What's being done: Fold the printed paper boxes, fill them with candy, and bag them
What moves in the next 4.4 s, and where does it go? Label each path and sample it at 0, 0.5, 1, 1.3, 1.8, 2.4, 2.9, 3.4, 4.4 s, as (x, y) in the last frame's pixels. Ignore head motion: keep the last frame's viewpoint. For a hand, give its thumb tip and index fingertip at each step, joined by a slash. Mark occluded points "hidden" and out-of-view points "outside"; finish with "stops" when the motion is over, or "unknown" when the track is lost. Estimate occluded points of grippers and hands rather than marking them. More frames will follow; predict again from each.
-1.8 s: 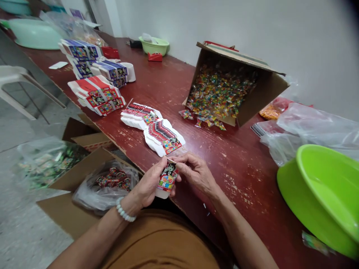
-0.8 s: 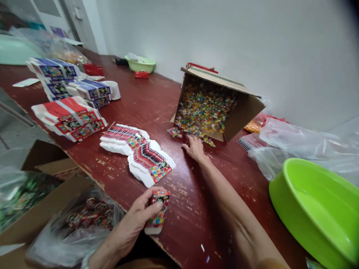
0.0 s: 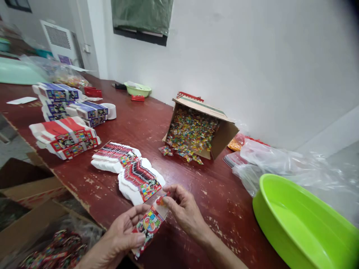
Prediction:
red printed paper candy box: (148, 226) (153, 231) (153, 226) (150, 237) (147, 244) (143, 242) (73, 224) hidden hidden
red printed paper candy box: (150, 190) (150, 190) (150, 190) (150, 190) (150, 190) (150, 190) (150, 190) (150, 190) (146, 240)
left hand: (147, 233)/(148, 208) (159, 246)/(161, 218) (163, 236)/(165, 204) (157, 212)/(164, 211) (153, 207)/(164, 208) (154, 210)/(163, 204) (69, 217)/(81, 205) (146, 201)/(143, 182) (160, 248)/(160, 240)
right hand: (162, 200)/(162, 194) (163, 213)/(160, 209) (163, 211)/(160, 212) (164, 215)/(161, 204) (159, 222)/(153, 223) (154, 223)/(152, 224) (157, 204)/(161, 190) (152, 195)/(166, 180) (161, 210)/(158, 206)

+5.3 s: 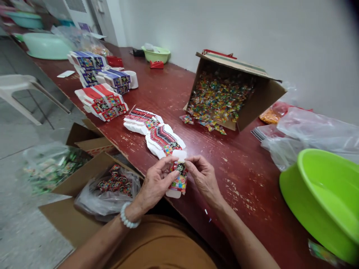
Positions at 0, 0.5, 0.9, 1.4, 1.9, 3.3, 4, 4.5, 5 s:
red printed paper candy box: (178, 177) (175, 182) (175, 179) (172, 179) (165, 178) (172, 179) (171, 185) (171, 188) (169, 188)
left hand: (181, 173)/(177, 160) (180, 169)/(177, 159) (174, 160)/(183, 182) (175, 160)/(180, 162) (170, 172)/(167, 165) (177, 186)/(180, 170) (176, 166)/(179, 173) (178, 170)/(178, 167) (169, 162)/(181, 161)
right hand: (187, 163)/(187, 165) (184, 169)/(185, 171) (180, 164)/(182, 166) (181, 169)/(178, 167) (185, 122)/(184, 120) (183, 167)/(186, 163) (185, 170)/(183, 160) (176, 175)/(175, 166) (178, 174)/(172, 179)

